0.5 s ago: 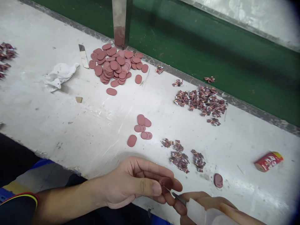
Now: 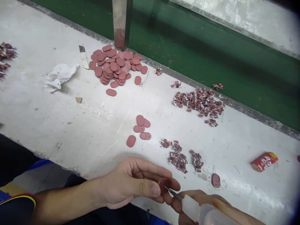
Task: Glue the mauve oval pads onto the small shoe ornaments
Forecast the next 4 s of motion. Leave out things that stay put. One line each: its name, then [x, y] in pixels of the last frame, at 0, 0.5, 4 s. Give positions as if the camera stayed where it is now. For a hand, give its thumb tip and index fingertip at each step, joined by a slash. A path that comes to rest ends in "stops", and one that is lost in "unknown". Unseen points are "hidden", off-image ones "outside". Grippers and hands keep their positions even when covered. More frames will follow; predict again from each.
clear glue bottle with needle tip: hidden [245, 171] [252, 158]
mauve oval pad: [165, 184] [164, 184] [173, 202]
left hand: [164, 191]/[171, 175] [164, 189]/[170, 174] [174, 213]/[165, 207]

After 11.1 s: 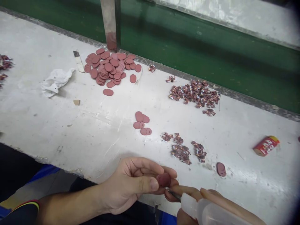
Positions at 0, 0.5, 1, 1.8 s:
mauve oval pad: [164, 180] [158, 179] [153, 178] [148, 177]
left hand: [162, 182]/[162, 172] [161, 185]/[163, 169] [152, 176]/[151, 165] [151, 176]/[149, 166]

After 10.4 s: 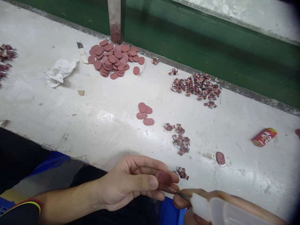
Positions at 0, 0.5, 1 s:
mauve oval pad: [164, 179] [159, 172] [155, 168]
left hand: [160, 182]/[166, 169] [156, 174]/[164, 163] [153, 169]/[160, 159]

